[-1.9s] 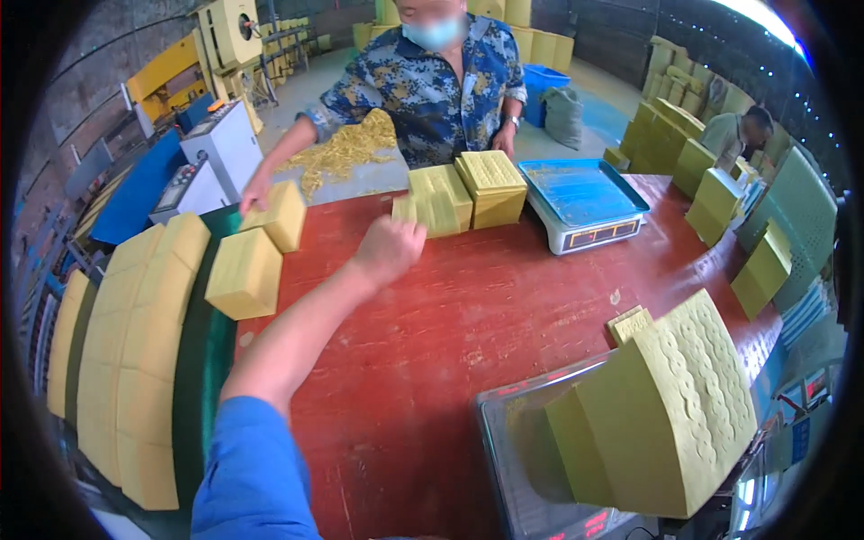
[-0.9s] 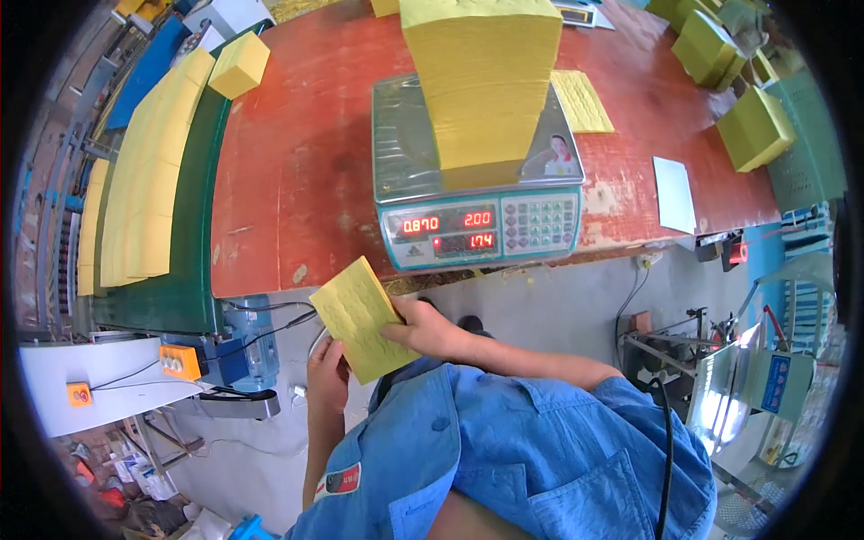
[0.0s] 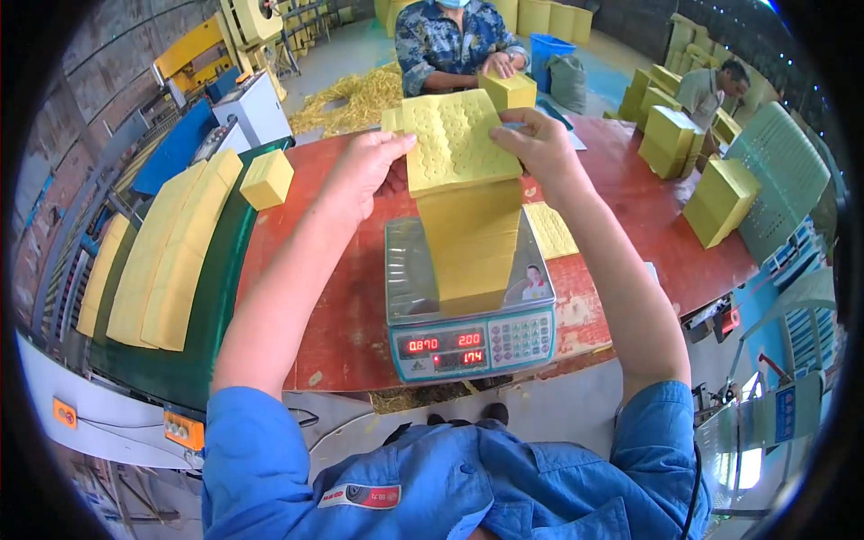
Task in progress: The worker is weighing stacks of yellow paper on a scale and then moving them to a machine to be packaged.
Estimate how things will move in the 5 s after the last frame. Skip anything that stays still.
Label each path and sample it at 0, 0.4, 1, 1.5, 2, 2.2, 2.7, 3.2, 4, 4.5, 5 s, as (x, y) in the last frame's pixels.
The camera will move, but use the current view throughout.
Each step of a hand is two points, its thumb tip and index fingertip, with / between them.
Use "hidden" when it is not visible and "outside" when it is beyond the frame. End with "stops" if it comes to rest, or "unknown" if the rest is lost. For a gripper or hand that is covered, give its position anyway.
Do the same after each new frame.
thin bunch of yellow paper sheets: hidden hidden hidden hidden hidden hidden hidden hidden (606, 250) (580, 296) (580, 296)
left hand: (412, 135)/(412, 155) (421, 143)/(413, 164) (415, 146)/(417, 171) (366, 172)/(362, 204) (371, 179)/(368, 207) (371, 169)/(368, 198) (454, 184)/(456, 159) (444, 170)/(446, 163) (603, 236)/(593, 169) (496, 187)/(462, 110) (409, 225)/(380, 163)
right hand: (491, 132)/(499, 120) (493, 145)/(500, 129) (499, 147)/(499, 135) (521, 132)/(510, 134) (526, 139)/(515, 138) (526, 133)/(515, 131) (530, 151)/(519, 140) (536, 152)/(522, 142) (626, 273)/(618, 257) (615, 278)/(612, 264) (580, 252)/(571, 234)

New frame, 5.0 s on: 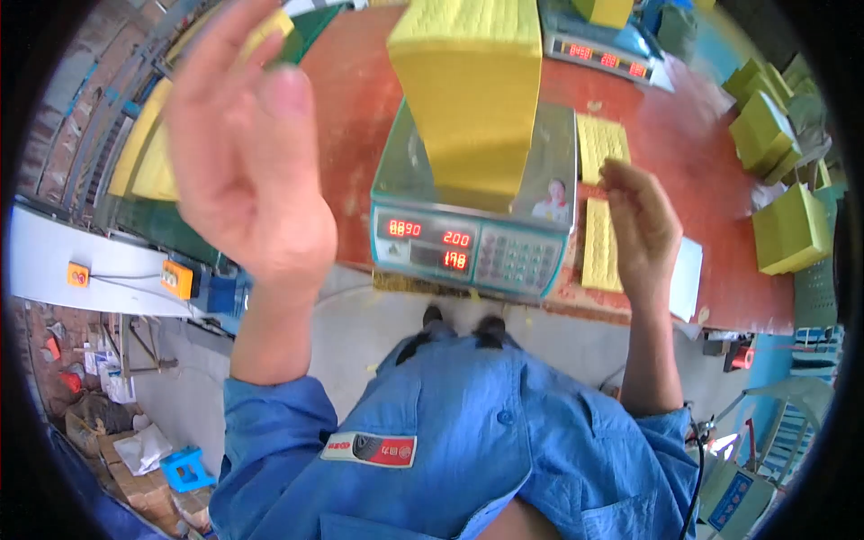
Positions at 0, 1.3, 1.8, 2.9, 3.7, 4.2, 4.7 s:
few embossed yellow paper sheets: hidden hidden hidden (599, 68) (486, 20) hidden hidden
left hand: (252, 83)/(243, 12) (603, 300)/(611, 285) (597, 286)/(598, 280) (493, 75)/(500, 109) (438, 10)/(422, 33) (356, 26)/(356, 60) (292, 98)/(300, 135)
right hand: (614, 196)/(610, 169) (672, 313)/(669, 299) (648, 314)/(644, 303) (676, 167)/(680, 127) (540, 38)/(555, 16) (571, 51)/(563, 36) (565, 131)/(550, 109)

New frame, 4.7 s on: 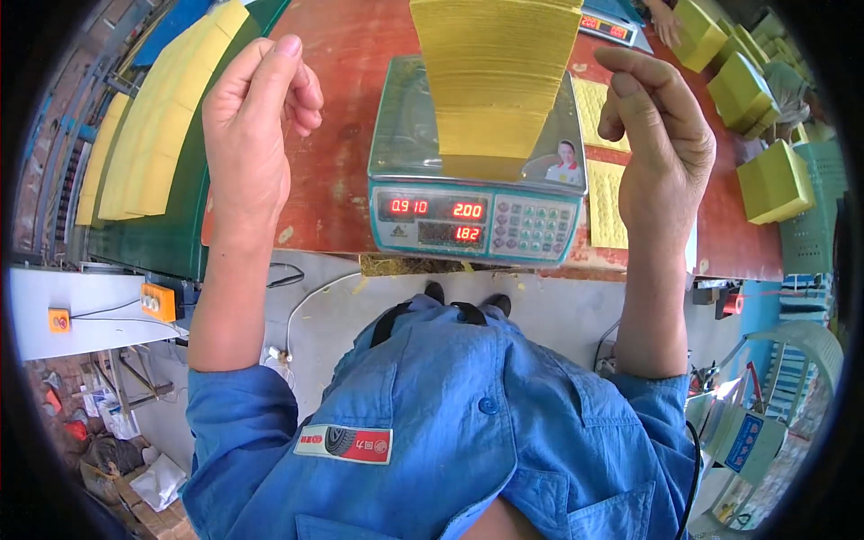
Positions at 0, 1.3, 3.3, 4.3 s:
tall stack of yellow paper: (493, 78) (498, 38) (787, 193) (751, 180)
left hand: (290, 42)/(301, 87) outside (784, 178)/(783, 131) (733, 246)/(726, 202)
right hand: (621, 80)/(604, 57) (587, 8)/outside (741, 253)/(745, 251) (794, 234)/(789, 228)

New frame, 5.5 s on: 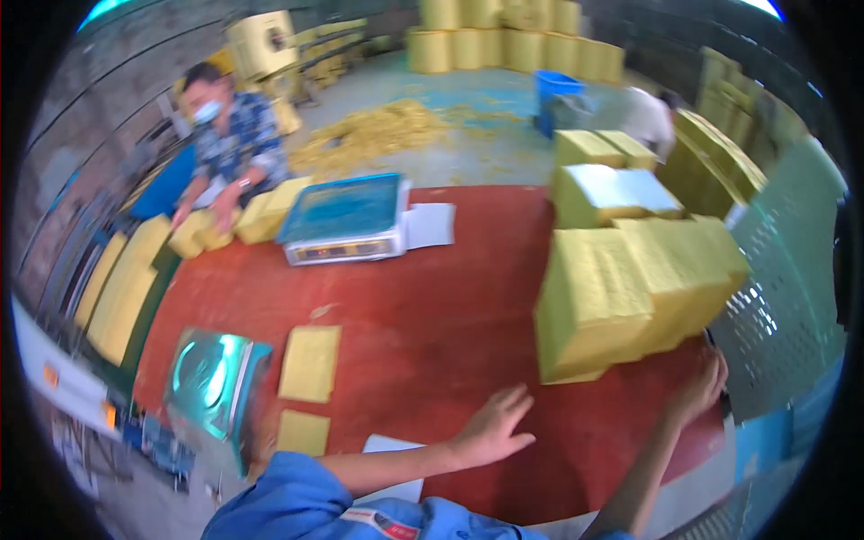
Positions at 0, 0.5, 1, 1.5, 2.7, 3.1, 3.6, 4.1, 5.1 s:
left hand: (529, 435)/(529, 395) outside (217, 522)/(229, 516) (139, 429)/(138, 422) (124, 421)/(118, 410) (122, 416)/(116, 406) (125, 418)/(120, 407) (123, 412)/(123, 402) (120, 410)/(121, 401)
right hand: (714, 361)/(712, 349) (286, 539)/(273, 507) (160, 514)/(158, 504) (121, 424)/(125, 427) (115, 436)/(118, 435) (137, 441)/(140, 441) (150, 465)/(156, 464) (185, 502)/(190, 503) (189, 503)/(194, 506)

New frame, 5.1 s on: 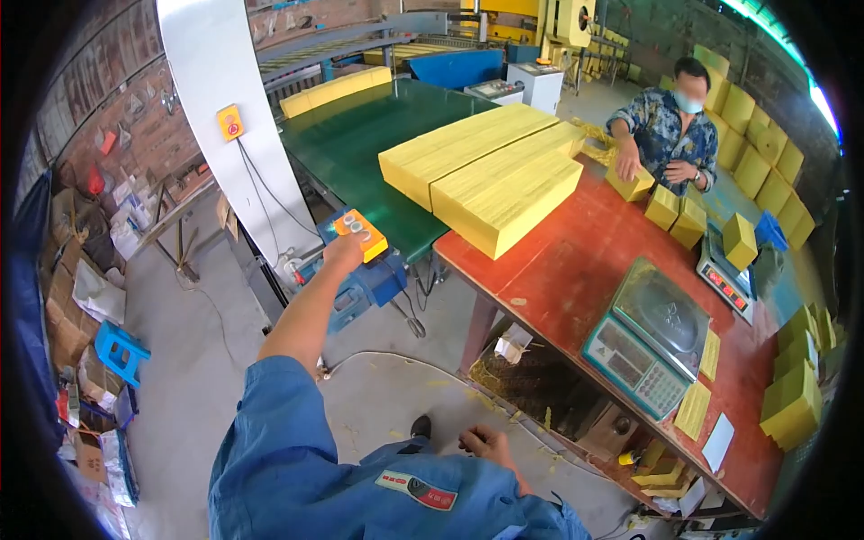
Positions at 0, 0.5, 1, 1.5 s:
left hand: (358, 247)/(367, 237) (355, 248)/(364, 235) (345, 252)/(356, 238) (550, 254)/(566, 227)
right hand: (463, 435)/(460, 439) (463, 431)/(460, 436) (468, 391)/(466, 396) (493, 358)/(489, 364)

